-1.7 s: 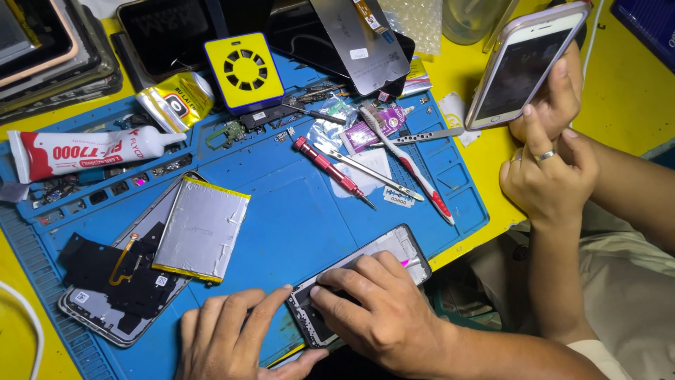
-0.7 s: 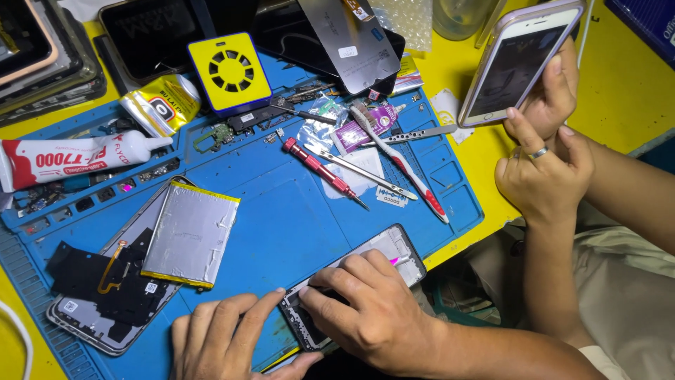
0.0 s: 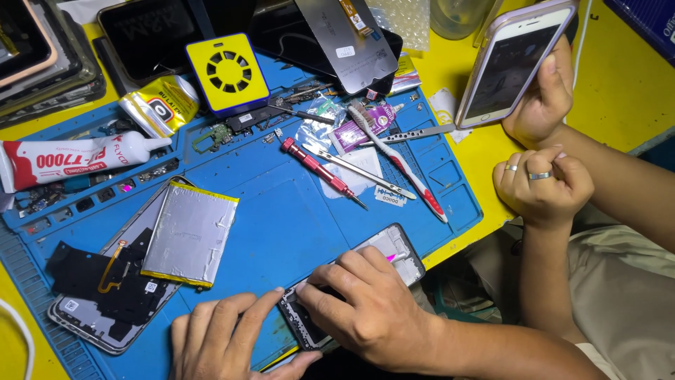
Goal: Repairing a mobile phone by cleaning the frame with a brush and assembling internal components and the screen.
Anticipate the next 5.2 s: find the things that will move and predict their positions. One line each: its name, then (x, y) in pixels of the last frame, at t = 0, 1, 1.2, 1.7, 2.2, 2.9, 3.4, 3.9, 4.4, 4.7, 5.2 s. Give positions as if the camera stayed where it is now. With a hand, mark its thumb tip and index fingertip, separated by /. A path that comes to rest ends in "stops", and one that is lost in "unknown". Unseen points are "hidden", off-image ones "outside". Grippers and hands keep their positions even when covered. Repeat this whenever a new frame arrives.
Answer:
phone mid-frame chassis: (352, 286) (353, 286) (353, 285) (353, 286) (353, 288) (333, 284) (334, 283) (336, 283) (334, 283) (335, 284) (333, 291)
silver craft knife with pink mark: (354, 271) (357, 273) (357, 271) (357, 272) (355, 273) (335, 281) (333, 279) (340, 278) (335, 276) (339, 279) hidden
left hand: (319, 341)/(277, 290) (320, 342)/(278, 290) (320, 343)/(278, 291) (321, 343)/(277, 291) (319, 344)/(278, 291) (313, 355)/(265, 292) (314, 356)/(267, 292) (316, 360)/(266, 293) (316, 353)/(267, 292) (315, 354)/(266, 293) (337, 334)/(291, 281)
right hand: (307, 307)/(301, 285) (308, 311)/(304, 288) (307, 308)/(302, 287) (308, 308)/(302, 287) (308, 310)/(302, 288) (297, 301)/(291, 291) (297, 295)/(291, 290) (297, 298)/(294, 293) (293, 298)/(290, 292) (295, 304)/(293, 296) (420, 241)/(417, 222)

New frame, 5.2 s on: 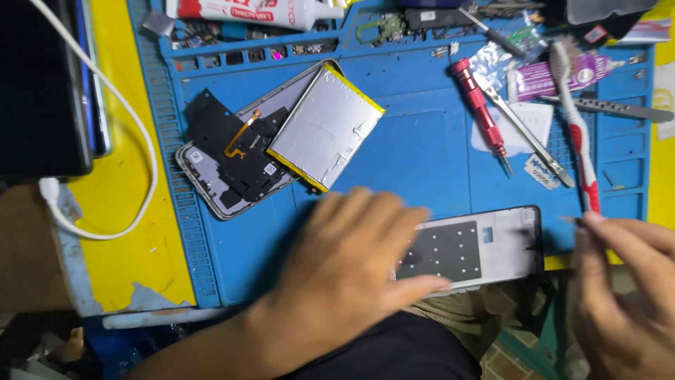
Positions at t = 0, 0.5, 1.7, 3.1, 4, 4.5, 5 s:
phone mid-frame chassis: (464, 251) (518, 204) (369, 287) (372, 271) (340, 172) (299, 184) (331, 199)
silver craft knife with pink mark: hidden hidden (482, 246) (476, 229) (492, 251) stops
red and white toothbrush: (576, 129) (576, 129) (576, 129) (576, 129) (478, 237) (437, 283) (480, 256)
left hand: (448, 295)/(421, 222) (511, 292)/(479, 163) (406, 308)/(368, 277) (412, 269)/(379, 206) (257, 188)/(401, 116) (224, 224)/(369, 116) (240, 203)/(401, 149)
right hand: (575, 238)/(585, 216) (647, 257)/(647, 239) (417, 256)/(414, 239) (417, 230)/(413, 221) unknown

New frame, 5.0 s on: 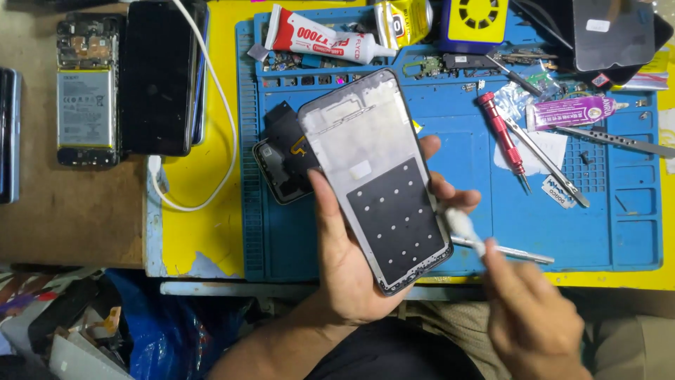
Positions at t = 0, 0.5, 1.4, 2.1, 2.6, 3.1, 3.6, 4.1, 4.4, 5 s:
phone mid-frame chassis: (377, 182) (383, 194) (396, 207) (443, 259) (438, 308) (437, 313) (419, 308) (316, 271) (414, 266) (428, 261)
red and white toothbrush: (496, 269) (561, 273) (559, 281) (520, 259) (582, 235) (579, 244) (589, 201) (569, 183) (579, 204) (579, 204)
left hand: (309, 179)/(433, 148) (315, 175)/(448, 161) (336, 179)/(453, 180) (408, 213)/(489, 244) (406, 252)/(492, 300) (402, 257)/(488, 308) (381, 256)/(469, 296) (321, 339)/(319, 218) (429, 312)/(434, 225) (446, 313)/(453, 234)
right hand: (495, 291)/(483, 259) (555, 263)/(570, 244) (556, 278)/(554, 263) (531, 301)/(502, 263) (576, 252)/(583, 215) (577, 248)/(584, 220) (589, 216)/(592, 190) (543, 204)/(521, 179) (662, 54)/(657, 39) outside

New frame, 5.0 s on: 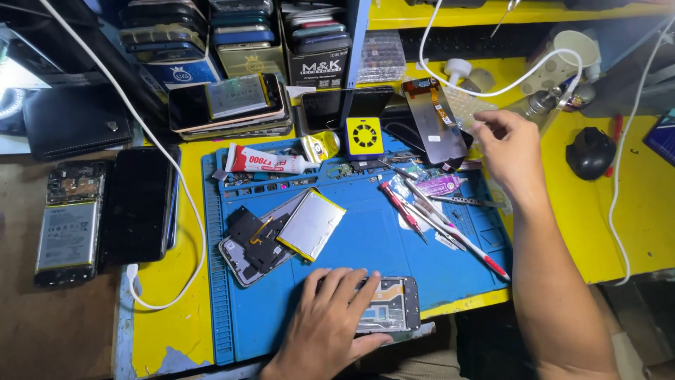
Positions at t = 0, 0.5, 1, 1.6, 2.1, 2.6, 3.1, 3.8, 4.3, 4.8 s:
grey-backed display panel with white sticker: (433, 119) (433, 119) (433, 119) (433, 119) (425, 117) (425, 111) (429, 110) (464, 94) (441, 114) (450, 133)
black replacement screen with orange flex cable: (409, 135) (409, 135) (409, 135) (409, 135) (409, 135) (409, 135) (435, 143) (432, 131) (446, 146) (429, 225)
left hand: (389, 343)/(378, 277) outside/(309, 360) (360, 357)/(357, 346) (345, 185)/(342, 183) (349, 194)/(346, 190) (383, 188)/(376, 185) (408, 142)/(411, 128) (416, 139)/(421, 129) (439, 129)/(431, 136) (445, 195)/(429, 205)
right hand: (476, 124)/(473, 117) (496, 114)/(489, 114) (508, 119)/(502, 119) (522, 117)/(518, 108) (410, 144)/(442, 95) (414, 140)/(444, 86) (429, 129)/(453, 71) (456, 88)/(458, 82) (444, 106)/(446, 95) (424, 232)/(409, 192)

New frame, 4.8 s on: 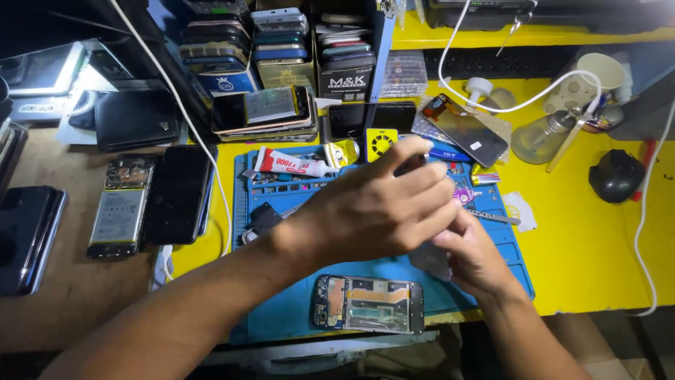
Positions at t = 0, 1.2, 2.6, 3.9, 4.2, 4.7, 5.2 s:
black replacement screen with orange flex cable: (432, 227) (487, 262) (437, 259) (437, 261) (436, 262) (420, 269) (426, 265)
left hand: (443, 195)/(430, 206) (350, 311)/(347, 310) (365, 304)/(368, 302) (386, 306)/(381, 307) (390, 300)/(381, 307) (387, 290)/(391, 298) (391, 289)/(394, 291)
right hand: (430, 236)/(420, 199) (509, 272)/(462, 239) (462, 263)/(417, 246) (460, 263)/(419, 242) (456, 264)/(419, 246) (419, 270)/(417, 226) (428, 265)/(421, 230)

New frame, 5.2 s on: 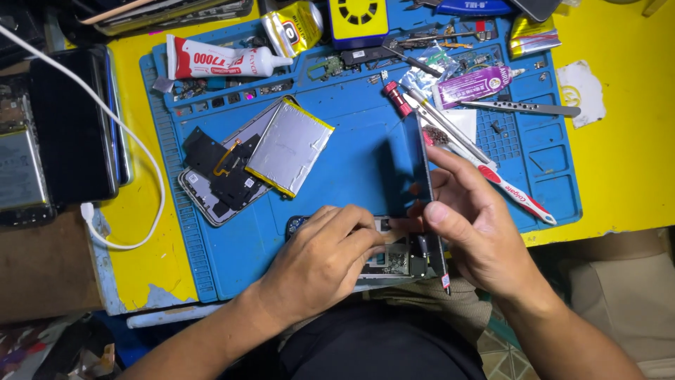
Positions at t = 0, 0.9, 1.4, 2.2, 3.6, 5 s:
black replacement screen with orange flex cable: (427, 203) (429, 201) (429, 201) (431, 202) (568, 212) (417, 234)
left hand: (379, 239)/(382, 242) (373, 236)/(365, 247) (390, 254)/(372, 249) (382, 233)/(372, 246) (386, 289)/(386, 249) (351, 315)/(335, 212)
right hand: (428, 210)/(421, 150) (435, 210)/(426, 152) (437, 210)/(427, 154) (437, 213)/(428, 156) (613, 234)/(525, 187) (412, 294)/(437, 215)

